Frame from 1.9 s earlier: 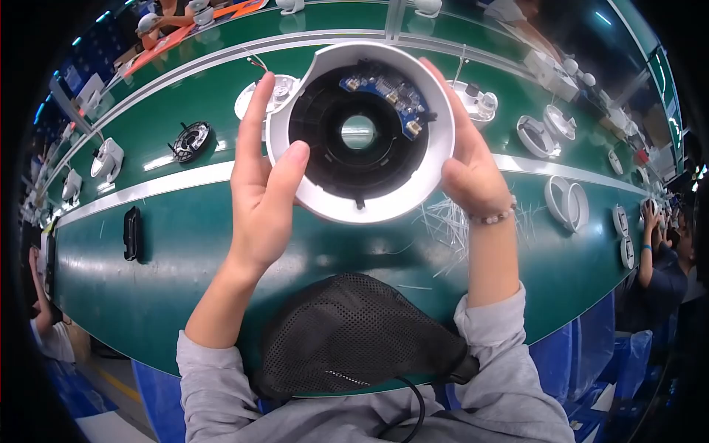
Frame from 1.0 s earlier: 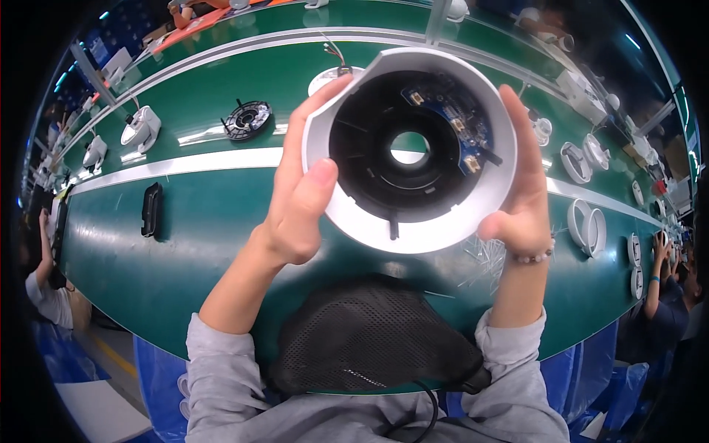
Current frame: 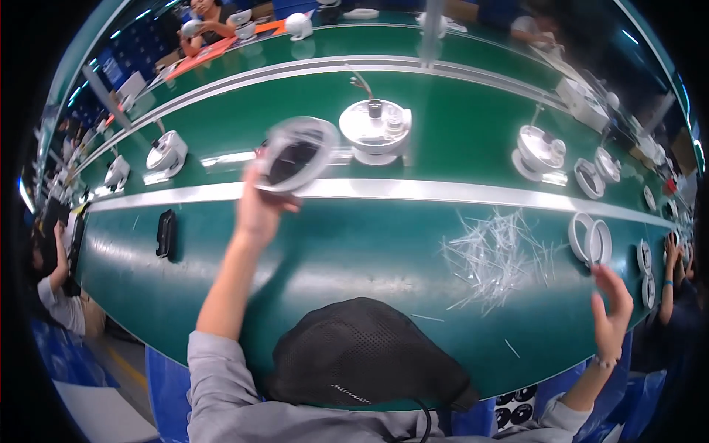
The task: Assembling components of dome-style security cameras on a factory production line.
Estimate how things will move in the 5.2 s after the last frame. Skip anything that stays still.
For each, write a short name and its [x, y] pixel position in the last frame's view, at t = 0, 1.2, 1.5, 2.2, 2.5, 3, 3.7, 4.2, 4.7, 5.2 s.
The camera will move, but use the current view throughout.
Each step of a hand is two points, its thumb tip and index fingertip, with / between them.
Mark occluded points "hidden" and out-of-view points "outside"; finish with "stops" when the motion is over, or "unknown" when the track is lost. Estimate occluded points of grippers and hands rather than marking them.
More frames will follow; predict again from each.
white camera housing with black insert: [297, 156] [223, 134] [234, 142] stops
white plastic housing ring: [599, 245] [551, 186] [340, 241] [307, 252] [309, 251] [282, 233] [354, 249] [245, 219] [245, 233] [230, 235]
black round insert with circuit board: [274, 154] [274, 154] [276, 152] [228, 163] [191, 175] [135, 180] [157, 189] [179, 216] [154, 212] [154, 218]
left hand: [253, 162]/[271, 153] [247, 138]/[246, 118] [273, 149]/[265, 121] [250, 161]/[248, 153] [231, 176]/[225, 159] [185, 171]/[181, 155] [193, 184]/[196, 170] [212, 231]/[210, 210] [193, 225]/[190, 201] [188, 227]/[186, 206]
right hand: [591, 296]/[601, 265] [533, 221]/[537, 217] [352, 293]/[371, 274] [298, 291]/[309, 210] [310, 295]/[310, 211] [313, 237]/[269, 207] [335, 292]/[371, 215] [237, 256]/[249, 178] [241, 234]/[268, 217] [223, 262]/[240, 197]

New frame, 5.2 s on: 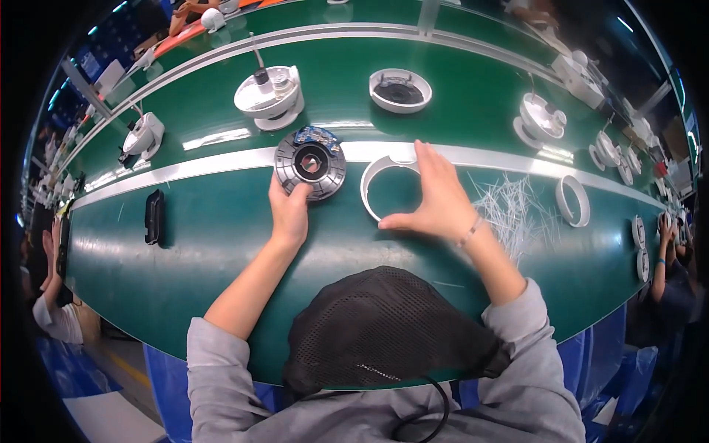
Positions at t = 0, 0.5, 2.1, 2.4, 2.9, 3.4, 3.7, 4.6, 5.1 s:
white plastic housing ring: [394, 192] [378, 197] [214, 200] [217, 197] [214, 205] [193, 208] [179, 221] [170, 125] [170, 125]
black round insert with circuit board: [310, 164] [302, 164] [238, 201] [226, 207] [214, 208] [193, 210] [179, 222] [168, 126] [168, 126]
white plastic housing ring: [572, 202] [572, 202] [572, 202] [572, 202] [572, 202] [572, 202] [572, 202] [533, 207] [544, 197]
left hand: [309, 185]/[300, 157] [300, 187]/[288, 151] [215, 173]/[257, 168] [206, 174]/[252, 172] [193, 176]/[240, 173] [181, 187]/[216, 178] [178, 196]/[207, 187] [175, 127]/[170, 117] [164, 166]/[160, 147]
right hand: [387, 226]/[416, 146] [368, 238]/[393, 158] [236, 246]/[238, 143] [229, 239]/[249, 143] [212, 242]/[236, 158] [200, 244]/[207, 161] [191, 254]/[184, 176] [447, 174]/[470, 178] [475, 189]/[488, 194]

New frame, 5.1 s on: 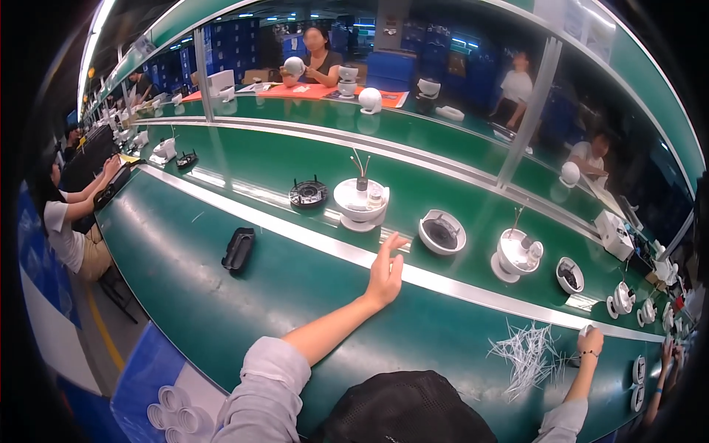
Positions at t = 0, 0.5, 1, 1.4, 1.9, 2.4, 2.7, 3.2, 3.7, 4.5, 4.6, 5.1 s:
white plastic housing ring: [588, 338] [436, 290] [418, 268] [401, 274] [363, 274] [366, 277] [398, 271] [393, 284] [374, 264] [365, 240] [357, 237] [336, 246]
black round insert with circuit board: [308, 195] [308, 195] [308, 195] [308, 195] [308, 195] [326, 204] [355, 240] [342, 261] [341, 255] [341, 245] [332, 245] [331, 251]
left hand: [396, 257]/[396, 234] [390, 239]/[406, 244] [404, 302]/[400, 269] [400, 321]/[404, 283] [297, 169]/[285, 161] [314, 210]/[313, 207] [343, 256]/[343, 239] [313, 248]/[330, 242] [311, 225]/[332, 232] [323, 222]/[353, 226] [319, 224]/[350, 229] [319, 232]/[350, 240]
right hand: [582, 334]/[587, 337] [451, 327]/[451, 317] [406, 289]/[421, 264] [430, 298]/[417, 267] [385, 300]/[379, 263] [388, 298]/[379, 264] [410, 280]/[409, 257] [359, 298]/[384, 246] [345, 284]/[373, 233] [349, 257]/[385, 221] [348, 250]/[384, 226] [320, 266]/[380, 239]

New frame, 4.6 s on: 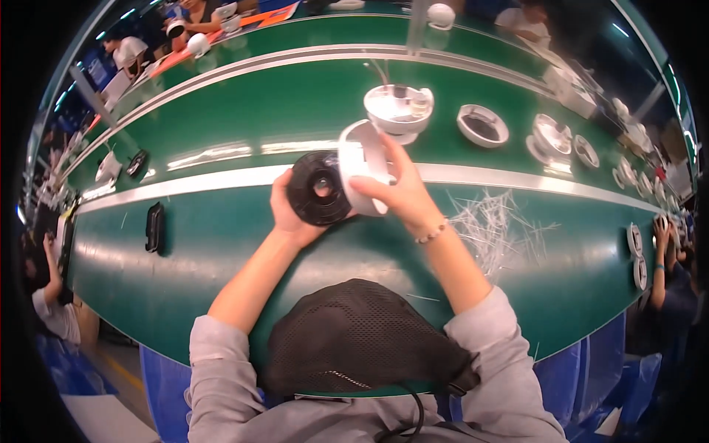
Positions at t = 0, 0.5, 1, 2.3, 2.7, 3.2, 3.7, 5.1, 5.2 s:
white plastic housing ring: [367, 167] [339, 189] [320, 199] [264, 201] [241, 206] [212, 214] [204, 226] [192, 222] [216, 215]
black round insert with circuit board: [322, 187] [326, 196] [318, 205] [260, 207] [240, 210] [216, 215] [208, 228] [194, 215] [217, 209]
left hand: [290, 166]/[332, 156] [295, 177]/[337, 170] [286, 178]/[333, 172] [235, 182]/[281, 177] [220, 186]/[262, 180] [202, 190]/[244, 186] [201, 194]/[235, 194] [149, 236]/[177, 197] [172, 227]/[184, 194]
right hand: [349, 187]/[375, 138] [316, 220]/[374, 155] [330, 252]/[344, 149] [264, 239]/[305, 166] [243, 247]/[279, 171] [219, 246]/[242, 167] [210, 260]/[227, 182] [241, 191]/[253, 175] [263, 185]/[277, 174]

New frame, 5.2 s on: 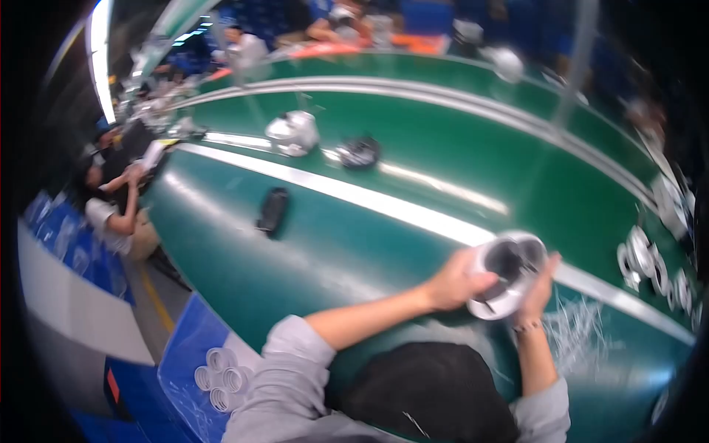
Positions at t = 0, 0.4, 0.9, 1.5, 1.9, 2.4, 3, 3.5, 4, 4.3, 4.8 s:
white plastic housing ring: [507, 274] [504, 256] [494, 187] [536, 191] stops
black round insert with circuit board: [508, 267] [501, 256] [493, 189] [535, 191] stops
stack of white plastic rings: hidden [231, 382] [231, 382] [231, 382] [231, 382] [236, 384] [238, 382] [185, 345] [427, 372] hidden [637, 392]
left hand: [494, 280]/[502, 242] [482, 234]/[478, 248] [481, 179]/[479, 197] [340, 245]/[304, 193] [220, 372]/[215, 367] [250, 384]/[233, 372] [252, 378]/[251, 381] [184, 345]/[177, 333] outside/[403, 238] [651, 381]/[656, 367] [637, 346]/[622, 359]
right hand: [548, 260]/[542, 248] [554, 246]/[525, 241] [508, 258]/[515, 237] [498, 273]/[502, 236] [448, 270]/[430, 223] [285, 385]/[259, 298] [286, 372]/[250, 292] [269, 351]/[246, 282] [519, 410]/[503, 234] unknown

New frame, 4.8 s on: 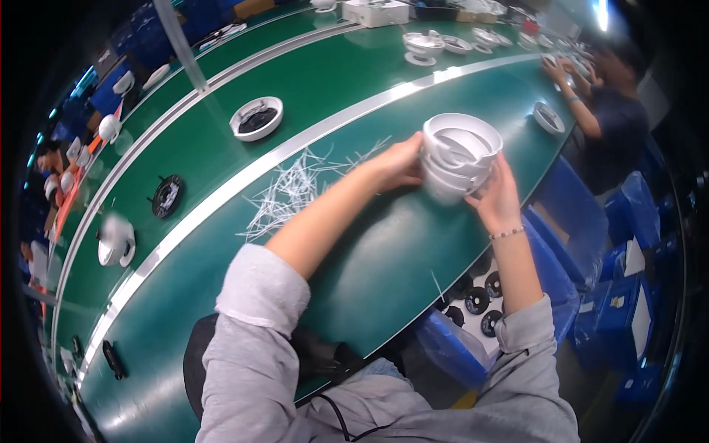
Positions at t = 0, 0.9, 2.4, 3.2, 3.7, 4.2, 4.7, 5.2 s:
black round insert with circuit board: [167, 196] [159, 217] [117, 352] stops
stack of white plastic rings: [459, 155] [388, 205] stops
stack of white plastic rings: hidden hidden hidden hidden [97, 378] [374, 316] [373, 247] [196, 367]
left hand: [424, 131]/[433, 150] [168, 227]/[165, 220] [165, 390]/[157, 386] [132, 431]/[121, 421] [95, 419]/[87, 393] [312, 273]/[349, 265] [346, 239]/[342, 220] [126, 379]/[99, 349]
right hand: [504, 152]/[481, 152] [485, 196]/[496, 184] outside/[155, 429] [177, 435]/[150, 422] [101, 365]/[86, 349] [444, 314]/[408, 290] [425, 252]/[424, 231] [207, 393]/[186, 350]

